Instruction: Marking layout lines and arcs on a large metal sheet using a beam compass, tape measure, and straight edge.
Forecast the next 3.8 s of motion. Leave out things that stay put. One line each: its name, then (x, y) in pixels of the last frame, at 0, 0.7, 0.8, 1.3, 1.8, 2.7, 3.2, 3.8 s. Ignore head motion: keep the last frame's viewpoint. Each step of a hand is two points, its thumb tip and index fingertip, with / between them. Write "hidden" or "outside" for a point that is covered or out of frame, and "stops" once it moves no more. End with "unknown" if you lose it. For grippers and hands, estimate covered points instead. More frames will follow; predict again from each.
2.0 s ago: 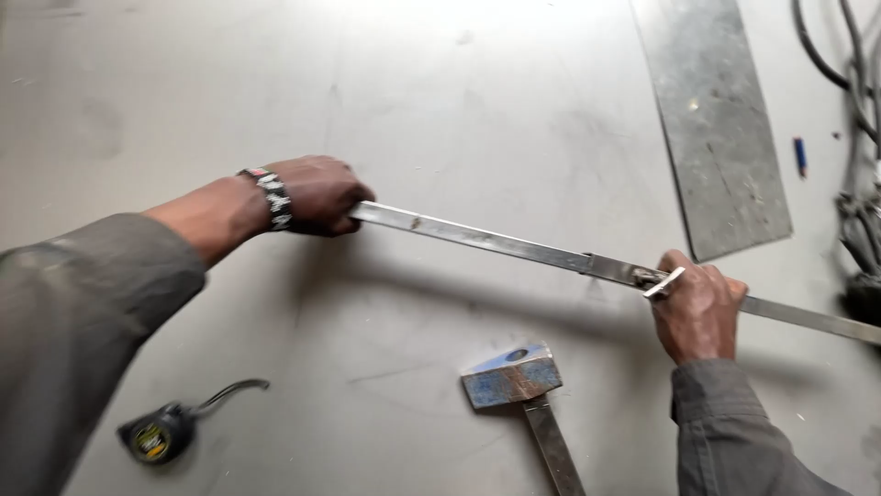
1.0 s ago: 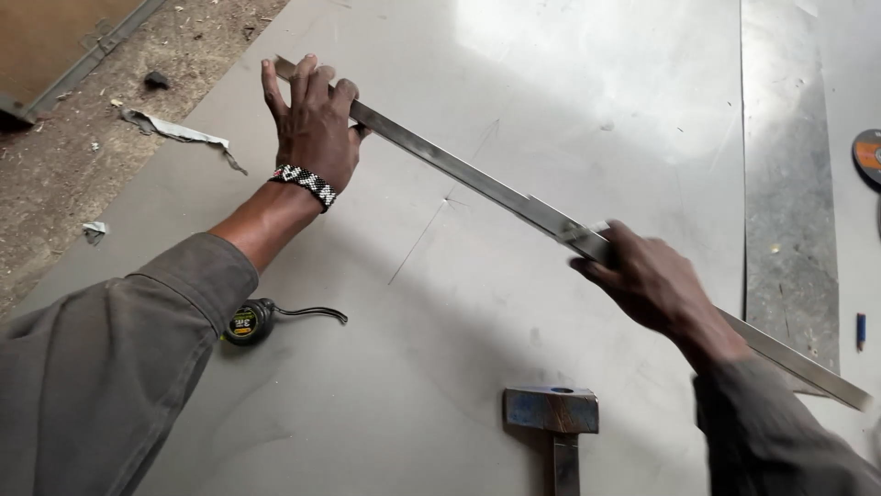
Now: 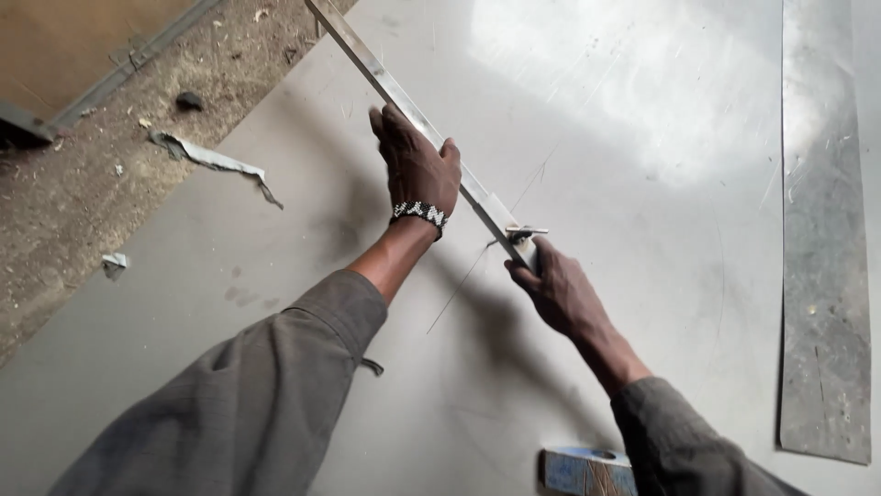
steel beam compass: (498, 220) (506, 215) (506, 214) (507, 214) (499, 212) (492, 214) (488, 221) (477, 234)
torn strip of white film: (216, 160) (216, 160) (216, 160) (216, 160) (216, 160) (216, 160) (222, 194) (197, 233)
left hand: (450, 144)/(391, 106) (503, 131)/(485, 106) (502, 130)/(481, 104) (501, 136)/(479, 104) (456, 130)/(428, 114) (403, 168)/(387, 169) (390, 197)/(379, 203) (358, 189)/(339, 207)
right hand: (501, 267)/(518, 252) (494, 257)/(505, 261) (496, 257)/(507, 261) (498, 257)/(508, 257) (509, 257)/(509, 246) (519, 248)/(537, 248) (525, 249)/(522, 246) (523, 251)/(530, 247)

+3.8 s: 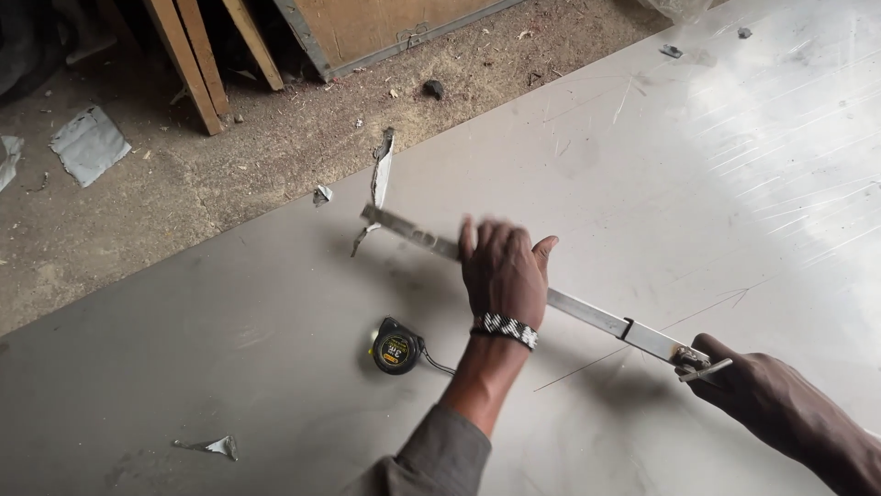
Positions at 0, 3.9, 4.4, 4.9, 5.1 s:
steel beam compass: (650, 340) (620, 410) (650, 389) (666, 347) (660, 334)
left hand: (555, 240)/(528, 248) (504, 378)/(506, 408) (528, 357)/(520, 382) (599, 229)/(575, 244) (622, 206)/(594, 216)

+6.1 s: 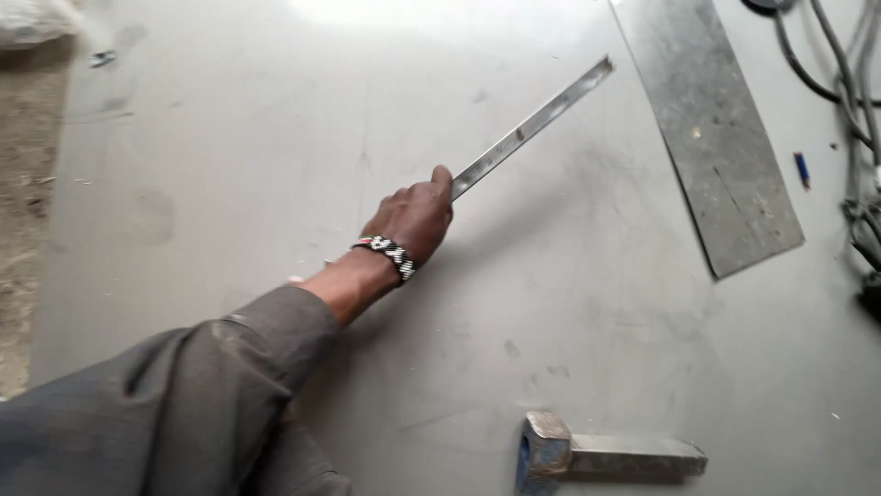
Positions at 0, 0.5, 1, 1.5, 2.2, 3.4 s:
steel beam compass: (355, 262) (353, 268) (358, 282) (345, 283) (346, 289) (349, 299)
blue-headed hammer: (585, 455) (585, 455) (585, 455) (585, 455) outside outside
left hand: (442, 194)/(431, 173) (459, 264)/(464, 269) (463, 330)/(471, 315) (445, 357)/(456, 346) (449, 351)/(447, 341) (361, 236)/(333, 275)
right hand: (342, 291)/(338, 299) (608, 376)/(604, 375) (572, 347)/(581, 377) outside/(655, 457) outside (534, 409)/(543, 438)

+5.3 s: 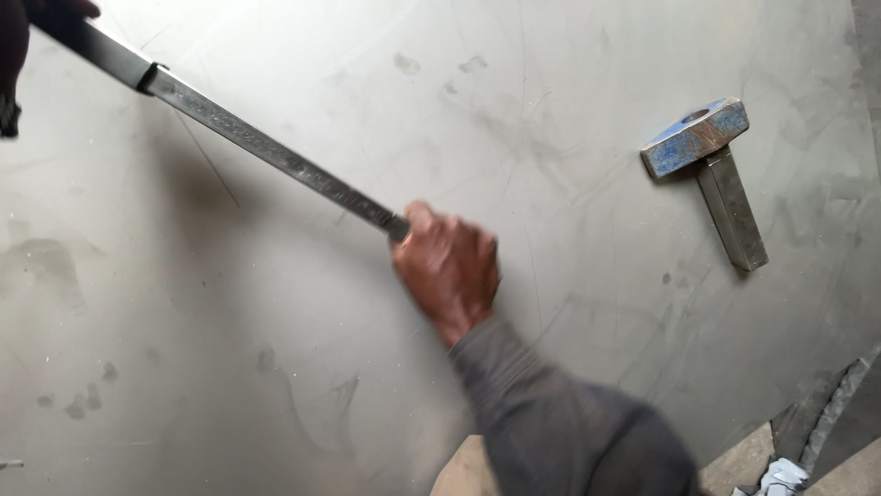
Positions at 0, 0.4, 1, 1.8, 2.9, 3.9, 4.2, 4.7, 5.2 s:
steel beam compass: (110, 58) (128, 44) (143, 57) (147, 28) (156, 23) (7, 53) (29, 36) outside outside
right hand: (420, 228)/(414, 239) (484, 133)/(476, 149) (497, 13)/(495, 37) outside (367, 249)/(381, 256) (334, 307)/(350, 318) (368, 299)/(383, 315) (594, 128)/(624, 140) outside

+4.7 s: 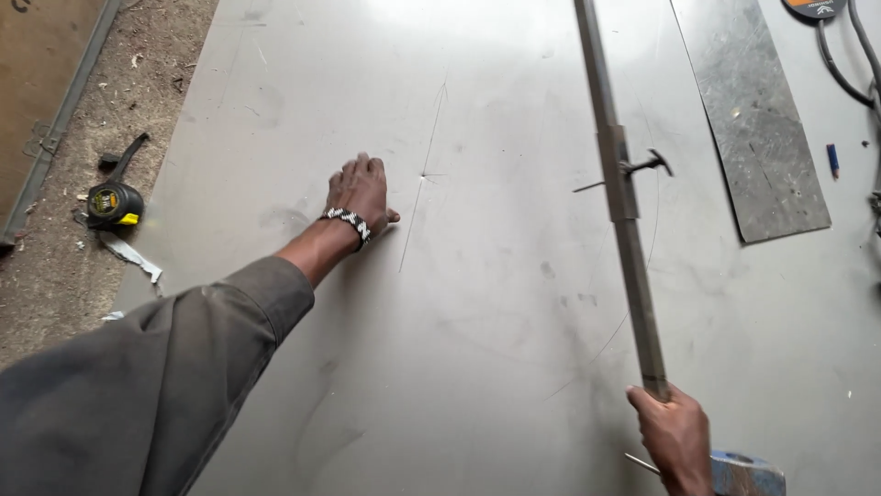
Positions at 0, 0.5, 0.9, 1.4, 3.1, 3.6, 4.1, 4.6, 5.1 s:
steel beam compass: (618, 175) (657, 112) (647, 98) (646, 93) (656, 39) (656, 39) (676, 35) outside (678, 24)
left hand: (397, 217)/(377, 172) (440, 218)/(395, 177) (430, 228)/(394, 200) (434, 211)/(408, 184) (499, 34)/outside (498, 37)/outside (491, 49)/outside (498, 43)/outside outside
right hand: (632, 394)/(648, 417) (682, 292)/(682, 310) (649, 285)/(685, 293) (651, 306)/(679, 293) unknown

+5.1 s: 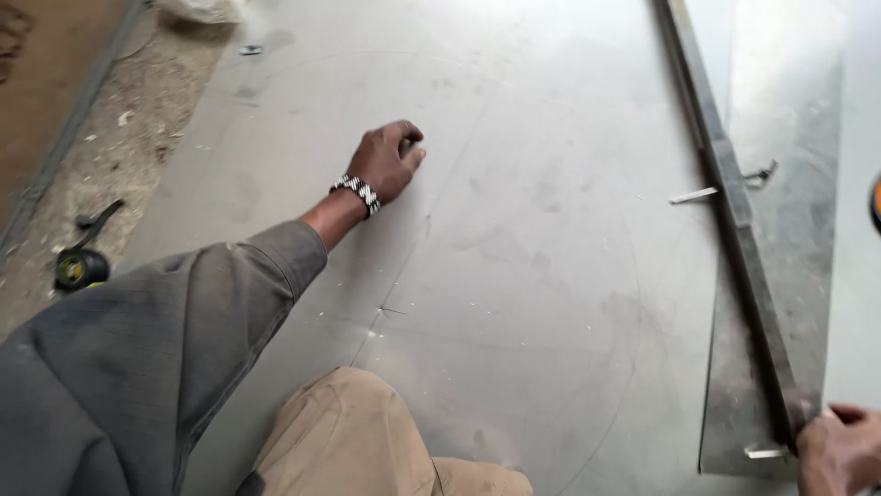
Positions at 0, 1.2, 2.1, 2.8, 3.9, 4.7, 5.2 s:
steel beam compass: (731, 186) (731, 163) stops
black and yellow tape measure: (81, 269) (332, 35) (543, 2) (548, 6) (506, 39) (653, 110) (612, 113)
torn strip of white film: hidden (323, 84) (361, 49) (361, 49) (361, 49) (361, 49) hidden
left hand: (421, 151)/(420, 139) (344, 57)/(316, 11) (533, 18)/outside (539, 25)/outside (490, 67)/(508, 21) outside outside
right hand: (802, 408)/(826, 409) (624, 196)/(617, 179) (615, 190)/(611, 180) (619, 191)/(615, 182) (464, 43)/(504, 7) (637, 138)/(669, 124) (580, 116)/(611, 107)

